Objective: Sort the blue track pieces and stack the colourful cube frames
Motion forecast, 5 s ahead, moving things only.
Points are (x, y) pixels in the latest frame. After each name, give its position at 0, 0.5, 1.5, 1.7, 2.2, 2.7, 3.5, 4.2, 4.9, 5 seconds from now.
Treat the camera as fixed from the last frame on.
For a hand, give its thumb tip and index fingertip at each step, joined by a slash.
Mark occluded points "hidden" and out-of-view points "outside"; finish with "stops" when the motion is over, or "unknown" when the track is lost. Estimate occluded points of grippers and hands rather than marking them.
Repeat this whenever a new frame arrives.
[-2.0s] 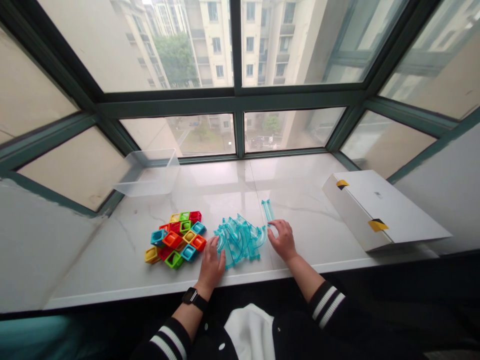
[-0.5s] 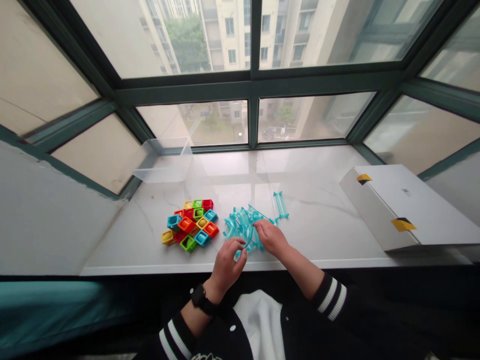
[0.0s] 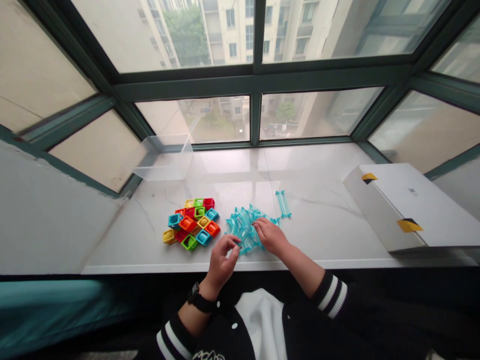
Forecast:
curved translucent blue track piece: hidden hidden (268, 228) (267, 228) (280, 241) (262, 232) (306, 199) (300, 200) stops
left hand: (237, 246)/(236, 252) (248, 241)/(249, 239) (262, 236)/(264, 232) (262, 238)/(265, 235) (272, 248)/(276, 247) (264, 237)/(260, 234) (238, 233)/(239, 229) (240, 232)/(241, 229) (242, 235)/(243, 232) (242, 235)/(244, 232)
right hand: (255, 224)/(251, 227) (258, 227)/(254, 229) (269, 234)/(265, 239) (267, 236)/(266, 240) (283, 226)/(287, 235) (267, 245)/(265, 239) (309, 213)/(307, 212) (304, 213)/(301, 211) stops

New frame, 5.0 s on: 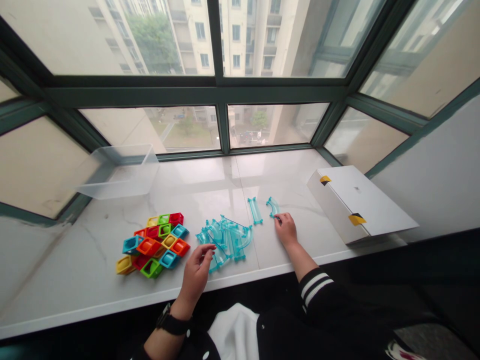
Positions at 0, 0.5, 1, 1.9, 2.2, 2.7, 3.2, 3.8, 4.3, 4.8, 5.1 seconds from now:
right hand: (277, 219)/(274, 217) (276, 219)/(273, 217) (277, 221)/(275, 217) (243, 243)/(243, 233) (256, 227)/(255, 220) (254, 226)/(250, 218) (259, 223)/(257, 214) (272, 217)/(270, 211) (251, 224)/(248, 217) stops

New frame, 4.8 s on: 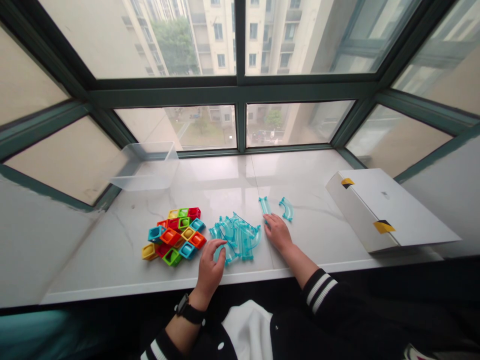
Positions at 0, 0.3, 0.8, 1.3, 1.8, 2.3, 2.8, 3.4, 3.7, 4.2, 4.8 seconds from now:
long translucent blue track piece: (246, 222) (246, 222) (246, 222) (246, 222) (256, 220) (250, 223) (249, 226) (244, 221) (235, 233) (235, 237) (243, 244)
left hand: (224, 248)/(226, 244) (224, 248)/(228, 244) (224, 247)/(227, 243) (230, 251)/(234, 244) (232, 252)/(236, 246) (234, 256)/(239, 249) (242, 253)/(242, 237) (241, 251)/(243, 241) (237, 244)/(241, 239) (238, 245)/(241, 250) (225, 235)/(236, 238)
right hand: (267, 225)/(261, 215) (267, 225)/(262, 215) (267, 226)/(264, 217) (254, 231)/(250, 225) (268, 224)/(267, 220) (258, 233)/(258, 226) (257, 232)/(256, 227) (256, 234)/(254, 227) (250, 251)/(248, 242) (247, 259)/(244, 250) (251, 257)/(251, 236)

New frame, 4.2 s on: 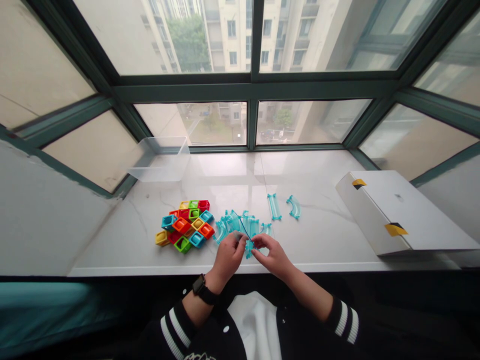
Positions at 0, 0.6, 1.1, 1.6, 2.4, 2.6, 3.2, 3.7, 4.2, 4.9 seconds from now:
long translucent blue track piece: (243, 229) (251, 236) (254, 234) (302, 207) (311, 206) stops
left hand: (246, 237)/(248, 242) (234, 226)/(243, 230) (239, 227)/(246, 230) (233, 228)/(237, 229) (234, 231)/(236, 230) stops
right hand: (254, 250)/(251, 242) (258, 248)/(258, 229) (265, 247)/(265, 232) (306, 225)/(311, 218) (310, 215)/(317, 215) (310, 216)/(318, 215) (311, 217)/(318, 216) (295, 221)/(296, 211) (286, 221)/(289, 211) (287, 226)/(286, 218)

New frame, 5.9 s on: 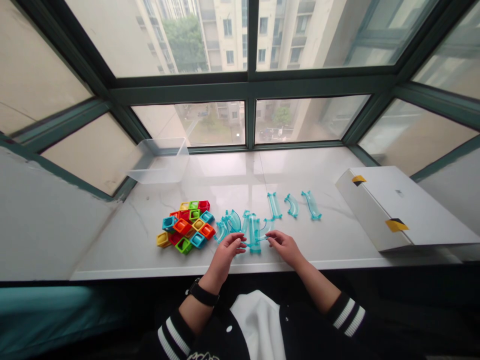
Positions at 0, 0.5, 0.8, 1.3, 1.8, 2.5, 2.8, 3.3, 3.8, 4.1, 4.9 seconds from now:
curved translucent blue track piece: (264, 230) (260, 228) (269, 225) (259, 232) (265, 241) (258, 238) (262, 227) (279, 215) (293, 202) stops
left hand: (242, 239)/(244, 236) (253, 252)/(254, 241) (254, 252)/(254, 241) (252, 245)/(251, 238) (254, 250)/(257, 245) (254, 244)/(252, 242) (261, 240)/(256, 238) (278, 230)/(278, 227) (291, 221)/(290, 210) (295, 219)/(289, 206) (296, 222)/(288, 208)
right hand: (269, 239)/(266, 237) (269, 238)/(265, 238) (272, 233)/(269, 232) (263, 245)/(258, 243) (277, 232)/(274, 227) (263, 248)/(265, 226) (264, 248)/(262, 238) (284, 235)/(280, 232) (300, 217)/(296, 214) stops

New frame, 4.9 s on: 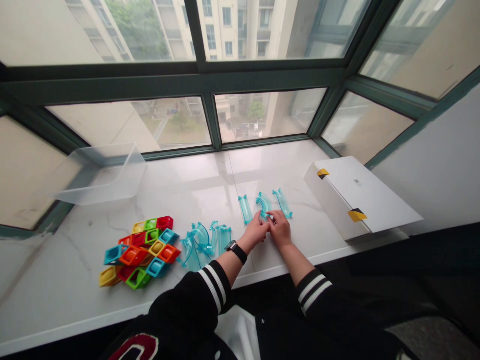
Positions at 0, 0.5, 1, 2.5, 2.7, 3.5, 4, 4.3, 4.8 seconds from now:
straight translucent blue track piece: (226, 237) (226, 237) (226, 237) (226, 237) (226, 237) (226, 237) (229, 254) (234, 249) (231, 240)
left hand: (269, 225)/(261, 211) (269, 225)/(260, 211) (269, 225)/(260, 211) (239, 231)/(239, 220) (207, 240)/(208, 231) (225, 267)/(229, 257) (223, 262)/(224, 260) (221, 262)/(223, 260) (221, 258)/(227, 250)
right hand: (270, 217)/(266, 214) (269, 218)/(265, 215) (269, 218)/(265, 213) (271, 226)/(270, 219) (261, 235)/(259, 230) (232, 258)/(230, 261) (233, 258)/(235, 263) (240, 256)/(241, 258) (237, 253)/(236, 250)

